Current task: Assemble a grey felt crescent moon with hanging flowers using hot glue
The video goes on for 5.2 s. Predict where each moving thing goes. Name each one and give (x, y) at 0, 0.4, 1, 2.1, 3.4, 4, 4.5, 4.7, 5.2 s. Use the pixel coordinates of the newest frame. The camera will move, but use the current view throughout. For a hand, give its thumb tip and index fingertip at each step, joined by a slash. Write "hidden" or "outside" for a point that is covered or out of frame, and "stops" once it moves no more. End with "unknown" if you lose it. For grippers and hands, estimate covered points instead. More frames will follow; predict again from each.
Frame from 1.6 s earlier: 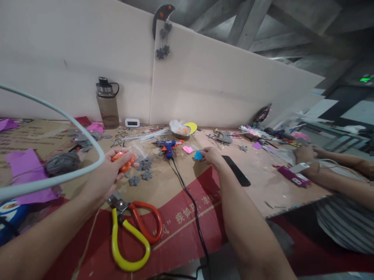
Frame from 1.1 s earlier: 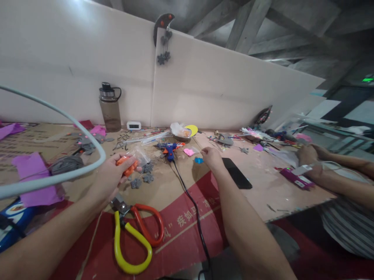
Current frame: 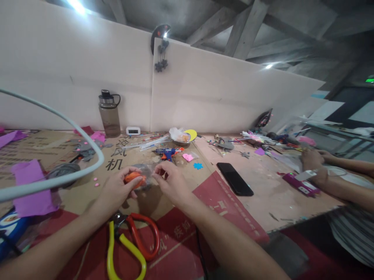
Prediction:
clear plastic bag of orange clay: (137, 178) (136, 176) (138, 181) (139, 181) (140, 176) (146, 177) (142, 175) (146, 180) (144, 185)
left hand: (144, 178)/(140, 174) (142, 177)/(139, 174) (144, 181)/(141, 181) (146, 178)/(146, 180) (144, 175)/(140, 171) (148, 177)/(145, 185) (146, 179)/(143, 187) (148, 180)/(146, 185) (144, 185)/(142, 188)
right hand: (154, 175)/(155, 177) (153, 176)/(151, 178) (148, 180)/(145, 177) (154, 179)/(142, 181) (151, 179)/(154, 183) (145, 184)/(148, 188) (152, 175)/(156, 179) (147, 177)/(150, 181) (145, 182)/(148, 188)

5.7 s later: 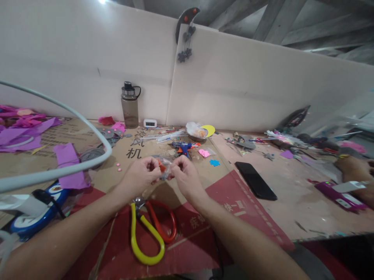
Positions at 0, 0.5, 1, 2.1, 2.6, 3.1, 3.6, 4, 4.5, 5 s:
left hand: (162, 172)/(158, 173) (168, 168)/(163, 173) (162, 172)/(160, 176) (158, 171)/(157, 173) (165, 165)/(162, 168) (165, 164)/(163, 162) (165, 167)/(166, 162) (163, 164)/(163, 163) stops
right hand: (171, 168)/(173, 170) (167, 166)/(169, 171) (165, 172)/(167, 174) (172, 170)/(164, 172) (170, 163)/(164, 160) (166, 168)/(164, 164) (169, 165)/(164, 159) (165, 168)/(161, 164) stops

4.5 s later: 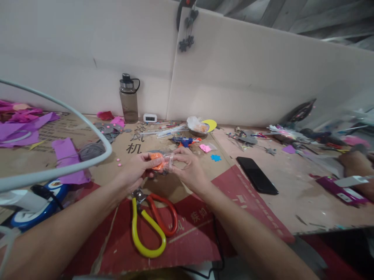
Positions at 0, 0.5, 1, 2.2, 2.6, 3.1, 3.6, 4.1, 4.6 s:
clear plastic bag of orange clay: (159, 161) (159, 161) (162, 159) (162, 159) (161, 159) (158, 157) (148, 153) hidden hidden
small piece of orange clay: hidden hidden hidden hidden hidden hidden (177, 149) (165, 157) (164, 159)
left hand: (166, 160)/(163, 161) (166, 159)/(163, 160) (166, 160)/(164, 160) (164, 162)/(166, 158) (165, 161)/(164, 158) (161, 159)/(159, 157) (150, 156)/(146, 150) (165, 156)/(167, 160) (164, 159)/(163, 162)
right hand: (165, 164)/(164, 162) (166, 164)/(164, 160) (170, 160)/(167, 159) (169, 162)/(168, 163) (166, 164)/(165, 166) (171, 160)/(172, 160) (180, 151)/(179, 153) (166, 158)/(164, 158) (163, 162)/(163, 153)

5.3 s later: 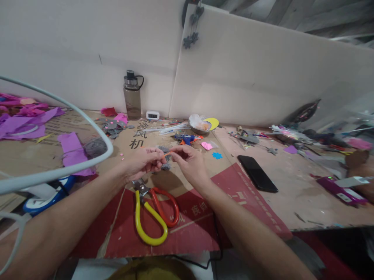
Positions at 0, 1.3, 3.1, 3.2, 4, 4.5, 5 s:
left hand: (166, 156)/(164, 159) (143, 136)/(150, 128) unknown
right hand: (171, 153)/(170, 152) (134, 164)/(125, 141) (120, 171)/(127, 141) (126, 166)/(134, 138) (119, 171)/(126, 141) (122, 170)/(129, 141) (127, 164)/(133, 138)

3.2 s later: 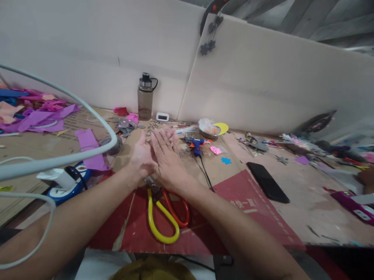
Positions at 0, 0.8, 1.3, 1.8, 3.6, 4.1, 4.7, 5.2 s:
small piece of orange clay: hidden hidden hidden hidden (154, 157) (168, 165) (169, 160) (170, 155)
right hand: (143, 163)/(150, 137) (137, 167)/(143, 139) (139, 167)/(145, 139) (143, 161)/(149, 136) (169, 138)/(162, 127) (196, 127)/(186, 128) (208, 124)/(199, 122) (208, 121)/(203, 128)

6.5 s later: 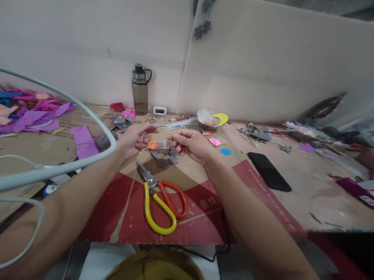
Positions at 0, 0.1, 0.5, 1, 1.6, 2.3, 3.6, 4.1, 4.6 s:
left hand: (150, 125)/(155, 129) (160, 129)/(164, 138) (166, 140)/(167, 148) (139, 127)/(140, 132) (141, 126)/(143, 129) (172, 142)/(172, 144) (147, 122)/(151, 128) unknown
right hand: (173, 136)/(170, 139) (169, 139)/(166, 142) (172, 134)/(169, 136) (180, 128)/(184, 134) (165, 139)/(167, 146) (171, 133)/(164, 137) (186, 137)/(183, 145) (169, 161)/(167, 168) (175, 144)/(173, 133)

